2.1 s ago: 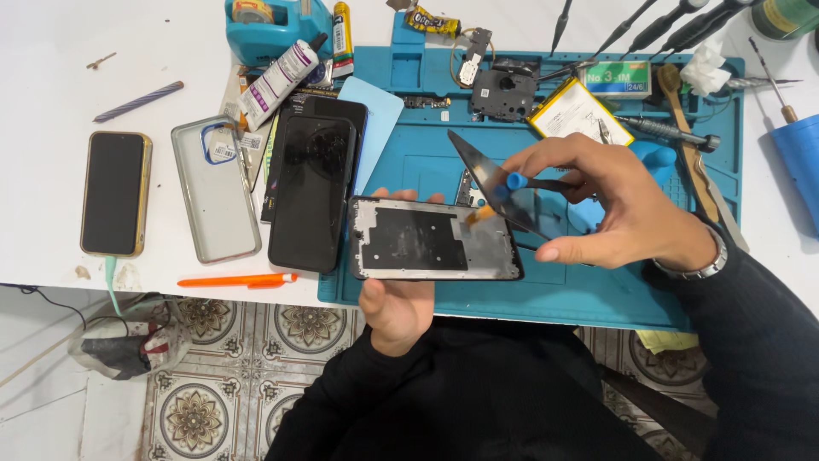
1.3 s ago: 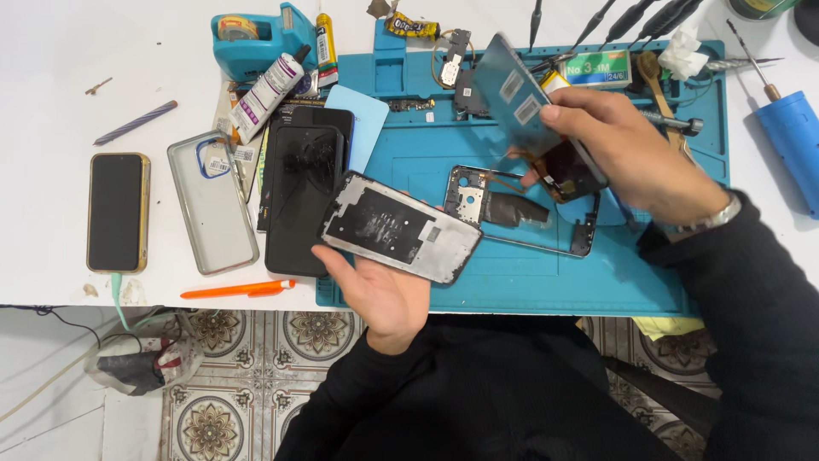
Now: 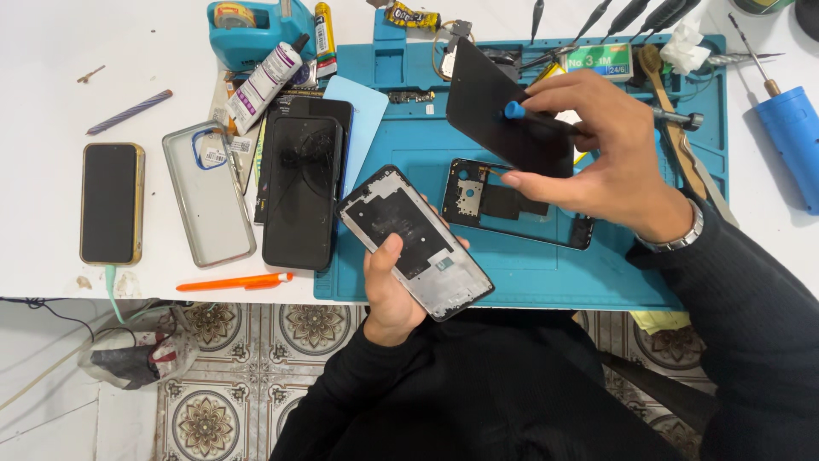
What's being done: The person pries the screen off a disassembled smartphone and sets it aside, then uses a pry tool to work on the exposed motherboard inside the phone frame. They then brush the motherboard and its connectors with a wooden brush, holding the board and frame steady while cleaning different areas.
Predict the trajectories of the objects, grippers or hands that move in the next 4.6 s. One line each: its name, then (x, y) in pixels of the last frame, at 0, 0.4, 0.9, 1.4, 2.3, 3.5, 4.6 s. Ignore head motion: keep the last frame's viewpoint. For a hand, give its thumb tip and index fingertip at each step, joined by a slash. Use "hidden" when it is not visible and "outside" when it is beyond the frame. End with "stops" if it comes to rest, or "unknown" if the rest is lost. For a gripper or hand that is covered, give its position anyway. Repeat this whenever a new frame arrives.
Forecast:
phone screen panel with orange flex cable: (509, 113) (503, 122) (499, 144) (525, 168) (543, 156) (566, 254) (595, 196)
phone chassis with motherboard: (417, 243) (418, 241) (429, 247) (434, 247) (436, 238) (508, 251) (507, 251)
small screwdriver with blue cap: (544, 118) (538, 125) (532, 160) (563, 186) (578, 186) (550, 228) hidden
left hand: (393, 240)/(424, 205) (399, 233)/(420, 206) (445, 229)/(441, 211) (449, 235)/(443, 213) (430, 230)/(425, 210) (506, 264)/(501, 235) (484, 248)/(493, 250)
right hand: (512, 175)/(527, 109) (501, 186)/(523, 109) (496, 186)/(541, 112) (521, 209)/(613, 116) (533, 210)/(615, 123) (633, 288)/(540, 229) (639, 248)/(568, 203)

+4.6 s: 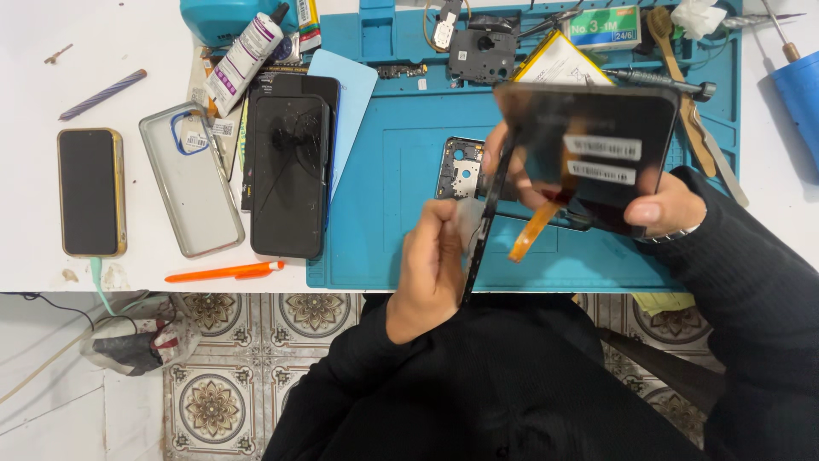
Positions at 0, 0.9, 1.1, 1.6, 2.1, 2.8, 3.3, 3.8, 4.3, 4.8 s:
phone screen panel with orange flex cable: (589, 154) (547, 145) (549, 133) (497, 138) (483, 150) (433, 195) (417, 196) (344, 213) (358, 230) (360, 230)
phone chassis with motherboard: (484, 224) (477, 221) (464, 212) (394, 198) (386, 198) (419, 225) (396, 209) (300, 235) (310, 248) (319, 250)
small screwdriver with blue cap: hidden hidden hidden (512, 128) (504, 129) (473, 174) (447, 197) (433, 204) (444, 188) (443, 197)
left hand: (456, 221)/(467, 223) (456, 281)/(464, 242) (445, 273)/(458, 235) (411, 260)/(398, 167) (417, 261)/(389, 169) (459, 255)/(427, 200) (452, 254)/(401, 160) (338, 257)/(322, 173) (357, 290)/(331, 178) (373, 290)/(347, 182)
right hand: (640, 215)/(557, 165) (592, 219)/(524, 113) (591, 206)/(519, 111) (522, 225)/(485, 127) (490, 222)/(478, 129) (461, 255)/(448, 163) (437, 254)/(439, 185) (449, 264)/(426, 196) (450, 241)/(427, 181) (450, 255)/(425, 195)

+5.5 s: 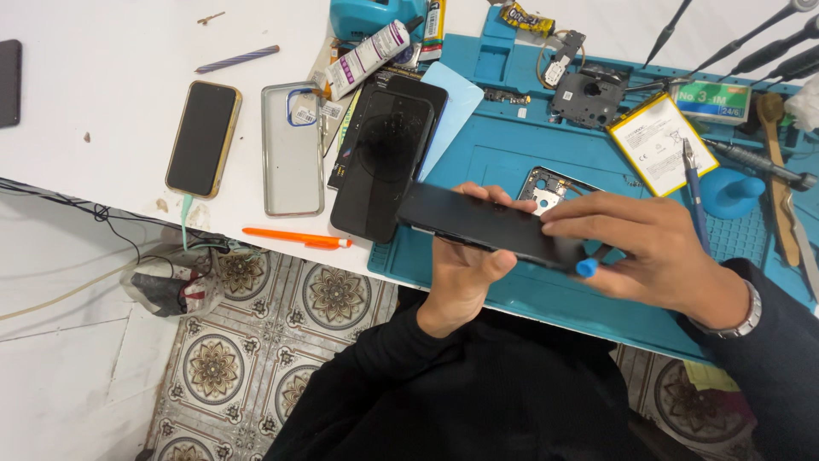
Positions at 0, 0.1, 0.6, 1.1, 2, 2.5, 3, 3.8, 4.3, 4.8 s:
phone screen panel with orange flex cable: (493, 228) (508, 222) hidden hidden hidden hidden hidden hidden hidden hidden
phone chassis with motherboard: (486, 245) (510, 236) (547, 201) (516, 275) (540, 265) (540, 265) (540, 265) (540, 265) (540, 265) (522, 248)
small screwdriver with blue cap: (601, 255) (605, 259) (666, 176) (581, 245) (751, 176) (380, 393) (389, 421) (451, 451) (605, 218) (521, 217)
left hand: (512, 256)/(488, 198) (502, 257)/(487, 202) (469, 235)/(438, 150) (480, 316)/(503, 243) (580, 215)/(602, 162) (568, 143)/(604, 120) (576, 119)/(608, 110) (533, 159)/(542, 137) (510, 292)/(486, 219) (491, 256)/(462, 210)
right hand: (570, 265)/(549, 226) (573, 242)/(557, 214) (603, 211)/(607, 193) (559, 281)/(570, 253) (755, 219)/(755, 192) (435, 428)/(388, 389) (399, 445)/(379, 395) outside (589, 244)/(578, 230) (504, 222)/(490, 195)

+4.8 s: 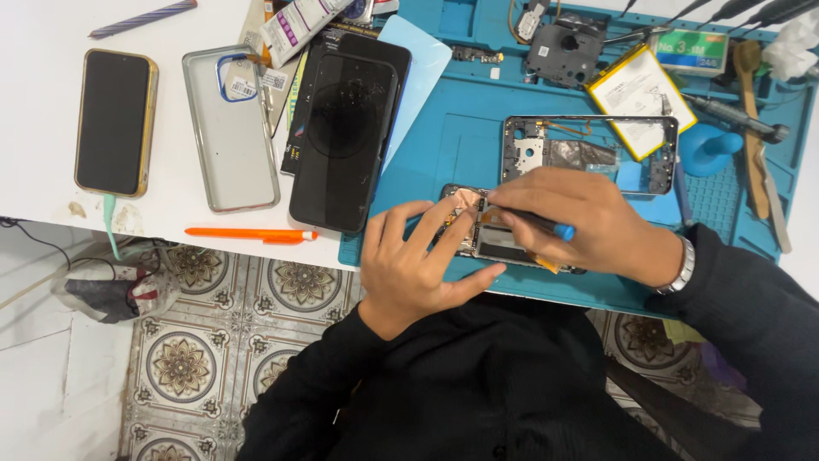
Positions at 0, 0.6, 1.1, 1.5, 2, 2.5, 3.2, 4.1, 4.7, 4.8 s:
phone chassis with motherboard: (512, 233) (504, 221) (516, 220) (524, 225) (514, 226) (513, 225) (498, 234) (495, 238) (508, 233) (508, 230)
small screwdriver with blue cap: (531, 219) (510, 201) (507, 200) (504, 199) (500, 198) (493, 201) (490, 201) (499, 211) (478, 198) (476, 196)
left hand: (500, 261)/(464, 213) (487, 236)/(453, 190) (475, 235)/(448, 188) (493, 241)/(468, 198) (484, 240)/(461, 199) (488, 239)/(462, 198) (501, 237)/(476, 208) (516, 240)/(485, 216) (493, 239)/(464, 209) (491, 237)/(460, 209)
right hand: (512, 224)/(496, 197) (493, 210)/(476, 180) unknown

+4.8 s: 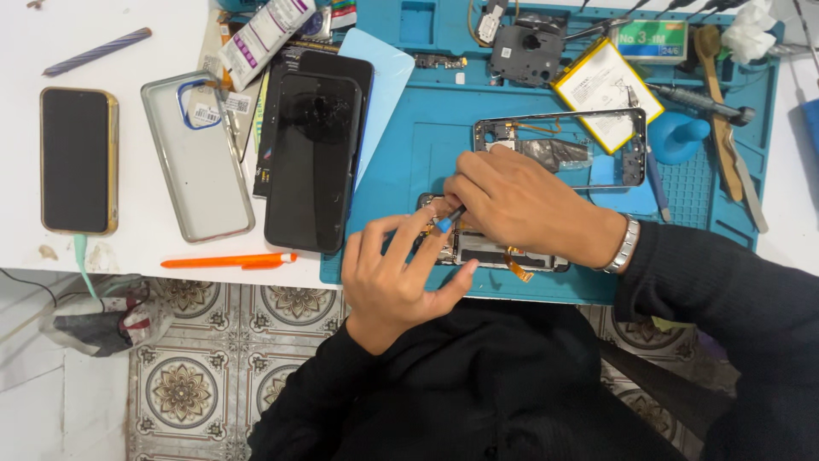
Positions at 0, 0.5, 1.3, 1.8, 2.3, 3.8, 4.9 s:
phone chassis with motherboard: (493, 237) (488, 237) (491, 257) (502, 253) (497, 245) (528, 251) (513, 262)
small screwdriver with blue cap: (454, 215) (453, 214) (442, 220) (446, 209) (468, 193) (478, 199) (457, 219)
left hand: (471, 255)/(439, 230) (465, 258)/(435, 229) (465, 275)/(439, 235) (475, 272)/(448, 229) (468, 265)/(443, 227) (527, 291)/(490, 301) (488, 280)/(457, 257)
right hand: (462, 219)/(457, 194) (459, 215)/(454, 192) (447, 231)/(440, 208) (454, 224)/(456, 202) (472, 219)/(468, 195) (481, 216)/(484, 202) (469, 238)/(482, 209)

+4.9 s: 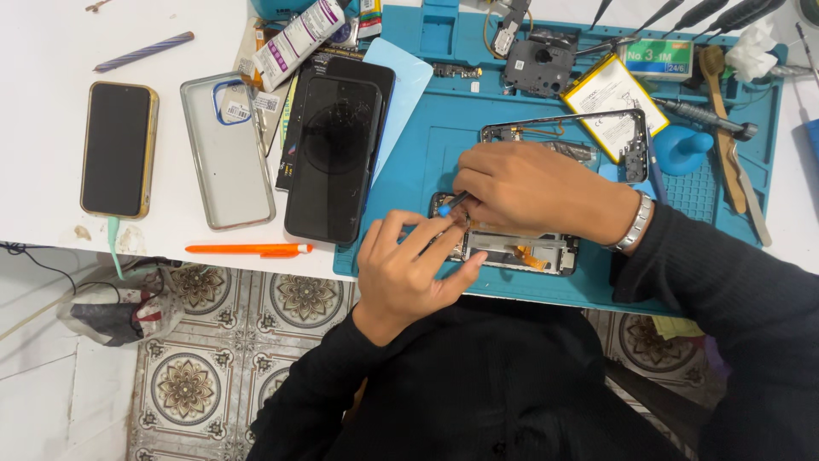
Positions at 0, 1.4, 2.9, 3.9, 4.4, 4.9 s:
phone chassis with motherboard: (503, 237) (495, 225) (495, 225) (517, 243) (528, 231) (498, 234)
small screwdriver with blue cap: (457, 201) (504, 147) (502, 169) (499, 119) stops
blue-handled craft knife: (655, 172) (655, 172) (655, 172) (655, 172) (686, 167) (549, 163)
left hand: (480, 252)/(455, 231) (451, 275)/(422, 291) (456, 261)/(433, 270) (503, 275)/(478, 198) (521, 273)/(486, 192) (494, 277)/(425, 174)
right hand: (466, 218)/(478, 193) (479, 166)/(482, 159) (529, 169)/(504, 155) (722, 157)/(740, 144) (713, 191)/(733, 185) (560, 185)/(544, 163)

